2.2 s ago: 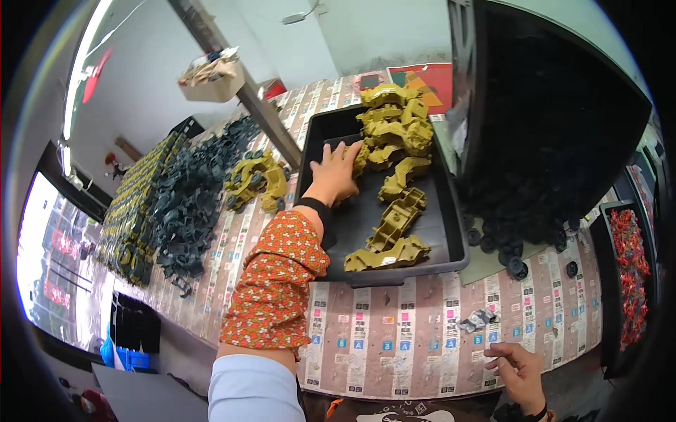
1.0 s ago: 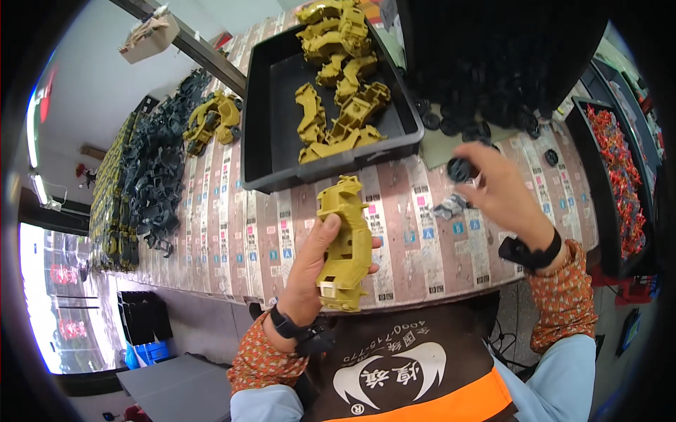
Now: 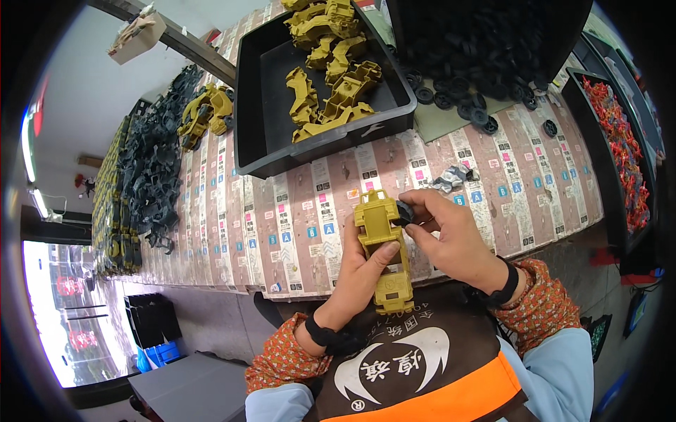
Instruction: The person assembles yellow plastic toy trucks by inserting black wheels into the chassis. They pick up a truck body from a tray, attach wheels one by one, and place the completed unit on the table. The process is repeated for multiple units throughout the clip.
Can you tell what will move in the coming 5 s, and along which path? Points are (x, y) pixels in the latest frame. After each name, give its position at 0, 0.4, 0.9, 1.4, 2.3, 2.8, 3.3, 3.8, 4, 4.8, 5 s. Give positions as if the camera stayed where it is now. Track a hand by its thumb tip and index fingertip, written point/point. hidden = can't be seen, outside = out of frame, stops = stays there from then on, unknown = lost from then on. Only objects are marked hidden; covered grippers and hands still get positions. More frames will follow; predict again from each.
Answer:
yellow toy truck chassis: (384, 253) (391, 252) (402, 243) (379, 249) (394, 264) (370, 236) (349, 226) (351, 226) (351, 229) (370, 244) (392, 257)
black toy wheel: (405, 212) (410, 220) (406, 216) (402, 212) (411, 224) (374, 195) (346, 183) (354, 220) (357, 232) (368, 290) hidden
black toy wheel: hidden hidden hidden hidden hidden (481, 118) (402, 246) hidden hidden hidden (427, 211)
black toy wheel: hidden hidden hidden hidden hidden hidden (484, 131) (484, 131) (484, 131) (491, 130) (430, 168)
left hand: (395, 245)/(376, 212) (403, 253)/(383, 222) (404, 257)/(385, 218) (385, 248)/(364, 211) (396, 257)/(394, 229) (372, 230)/(370, 208) (358, 216)/(345, 197) (368, 227)/(325, 203) (370, 230)/(328, 206) (360, 244)/(360, 206) (384, 247)/(393, 218)
right hand: (414, 226)/(405, 199) (420, 228)/(408, 207) (430, 244)/(411, 216) (419, 222)/(402, 201) (421, 229)/(419, 223) (484, 125)/(481, 107) (414, 264)/(398, 229) (409, 277)/(393, 240) (417, 276)/(390, 237) (491, 131)/(493, 119) (436, 170)/(440, 160)

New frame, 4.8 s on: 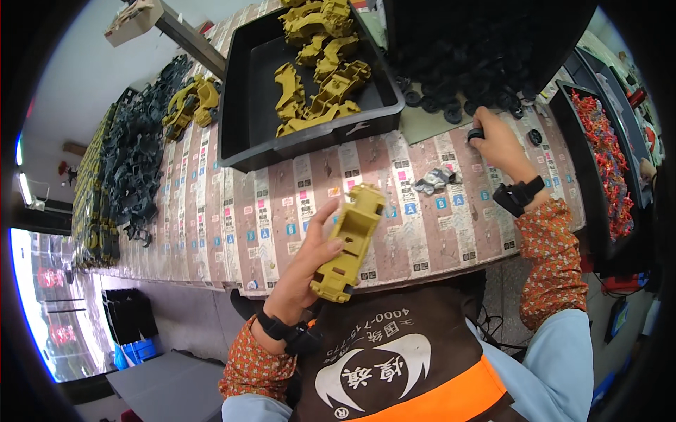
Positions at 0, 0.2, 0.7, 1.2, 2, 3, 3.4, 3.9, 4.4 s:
yellow toy truck chassis: (350, 243) (372, 257) (348, 244) (357, 260) (371, 256) (336, 233) (327, 230) (321, 231) (214, 190)
black toy wheel: hidden (409, 211) (368, 219) (330, 227) (353, 218) (304, 207) (281, 202) (280, 217) hidden
black toy wheel: (475, 135) (415, 166) (371, 226) (369, 211) (391, 216) (329, 181) (304, 184) hidden hidden
left hand: (340, 241)/(340, 204) (364, 245)/(373, 218) (345, 233)/(319, 195) (374, 247)/(339, 204) (388, 249)/(349, 191) (318, 206)/(335, 197) (319, 208)/(308, 190) (337, 221)/(273, 186) (201, 181)/(205, 171)
right hand: (474, 136)/(478, 125) (419, 171)/(423, 161) (380, 230)/(382, 220) (378, 222)/(373, 205) (426, 173)/(418, 168) (391, 253)/(371, 218) (387, 264)/(368, 228) (394, 274)/(363, 235) (395, 247)/(375, 237)

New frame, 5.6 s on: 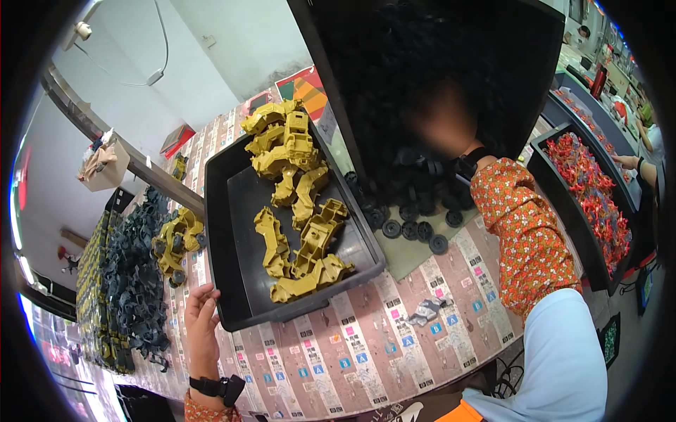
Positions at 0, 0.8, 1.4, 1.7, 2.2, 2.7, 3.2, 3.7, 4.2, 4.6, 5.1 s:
yellow toy truck chassis: (312, 280) (312, 280) (328, 253) (328, 249) (293, 279) (334, 366) (331, 374) (338, 390) (358, 394) (359, 404) (372, 406)
yellow toy truck chassis: (319, 237) (319, 237) (325, 216) (328, 216) (285, 215) (355, 324) (347, 309) stops
black toy wheel: hidden hidden hidden hidden (450, 274) (450, 288) (453, 323) (454, 319) (421, 354) (383, 376) (383, 379)
left hand: (212, 301)/(209, 287) (316, 326)/(317, 307) (335, 257)/(332, 223) (332, 258)/(326, 243) (302, 294)/(285, 270) (364, 363)/(357, 353) (359, 383)/(345, 357) (357, 397)/(337, 364) (336, 389)/(345, 364) (342, 396)/(359, 380) (367, 400)/(353, 376)
right hand: (413, 120)/(416, 91) (433, 234)/(407, 209) (458, 276)/(441, 260) (481, 280)/(469, 263) (463, 277)/(453, 259) (459, 278)/(449, 269) (461, 328)/(455, 313) (462, 326)/(454, 307) (428, 366)/(417, 343) (393, 387)/(378, 365) (391, 387)/(380, 367)

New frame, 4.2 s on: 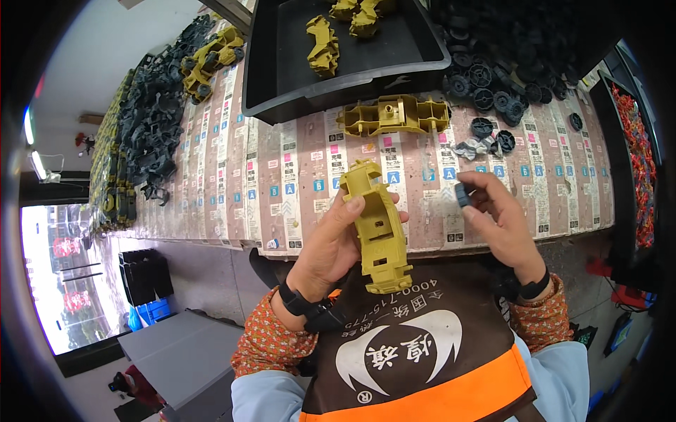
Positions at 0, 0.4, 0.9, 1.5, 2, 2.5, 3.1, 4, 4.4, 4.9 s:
yellow toy truck chassis: (377, 227) (374, 243) (390, 250) (396, 246) (408, 252) (412, 249) (384, 230) (365, 237) (362, 233) (348, 221)
black toy wheel: (463, 195) (418, 203) (414, 209) (411, 216) (427, 223) (432, 216) (394, 186) (369, 195) (362, 189) (342, 176)
black toy wheel: (482, 128) (482, 128) (482, 128) (482, 128) (482, 128) (482, 128) (482, 128) (461, 191) (407, 242) (400, 241)
left hand: (360, 197)/(375, 179) (363, 211)/(385, 206) (394, 225)/(380, 198) (410, 235)/(388, 199) (422, 241)/(407, 209) (427, 234)/(403, 185) (385, 209)/(383, 188) (351, 209)/(366, 200) (341, 204)/(366, 204) (336, 197)/(335, 186)
right hand: (467, 213)/(462, 180) (425, 222)/(416, 186) (421, 223)/(415, 193) (423, 239)/(414, 204) (442, 244)/(433, 222) (451, 243)/(433, 197) (487, 125)/(495, 116) (464, 207)/(458, 178) (416, 258)/(400, 226) (409, 257)/(393, 226)

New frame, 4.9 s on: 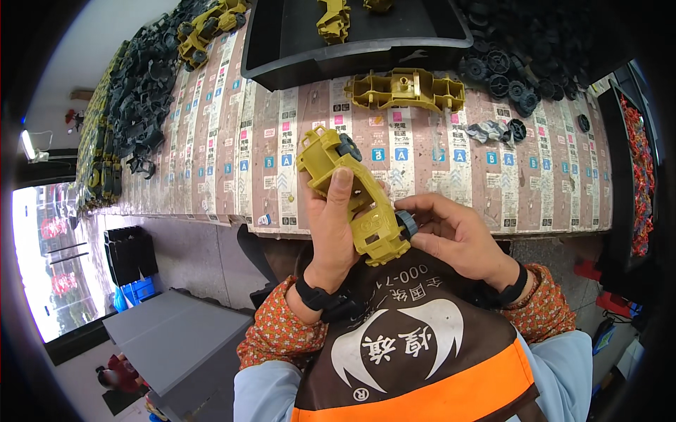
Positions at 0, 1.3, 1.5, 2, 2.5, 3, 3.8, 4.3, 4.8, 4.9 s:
yellow toy truck chassis: (354, 197) (343, 189) (359, 188) (406, 221) (385, 180) (372, 202) (384, 217) (401, 228) (408, 230) (409, 231)
black toy wheel: (350, 148) (340, 150) (360, 144) hidden hidden hidden hidden (385, 186) (391, 196) (392, 196)
black toy wheel: (515, 130) (515, 130) (515, 130) (515, 130) (515, 130) (514, 130) (510, 153) (434, 189) stops
left hand: (342, 170)/(339, 159) (349, 176)/(304, 151) (356, 168)/(336, 141) (358, 176)/(383, 152) (314, 152)/(351, 122) (354, 163)/(377, 160) (375, 177)/(385, 158) (418, 207)/(389, 155) (424, 217)/(400, 161) (424, 218)/(399, 163)
right hand: (416, 240)/(400, 206) (428, 257)/(391, 203) (436, 247)/(404, 206) (459, 187)/(454, 161) (441, 235)/(442, 213) (524, 135)/(521, 119) (511, 173)/(514, 141) (437, 206)/(429, 169) (439, 204)/(435, 174) (439, 212)/(434, 172)

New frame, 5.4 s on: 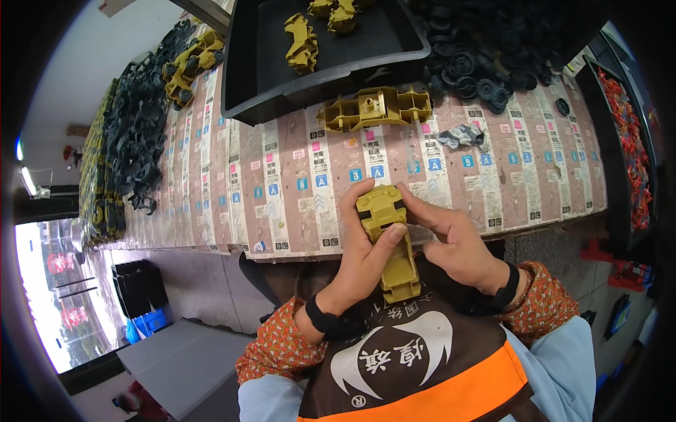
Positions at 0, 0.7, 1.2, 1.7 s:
yellow toy truck chassis: (390, 243) (361, 227) (348, 212) (341, 207)
black toy wheel: (364, 215) hidden hidden (297, 177)
black toy wheel: (400, 204) (367, 173) (346, 158) (334, 153)
black toy wheel: hidden (503, 96) (432, 190) (388, 226)
left hand: (399, 228)/(369, 185) (363, 207)/(337, 163) (338, 186)/(335, 164) (347, 184)/(300, 149)
right hand: (427, 245)/(400, 184) (504, 107)/(505, 82) (438, 209)/(426, 175) (399, 246)/(383, 209)

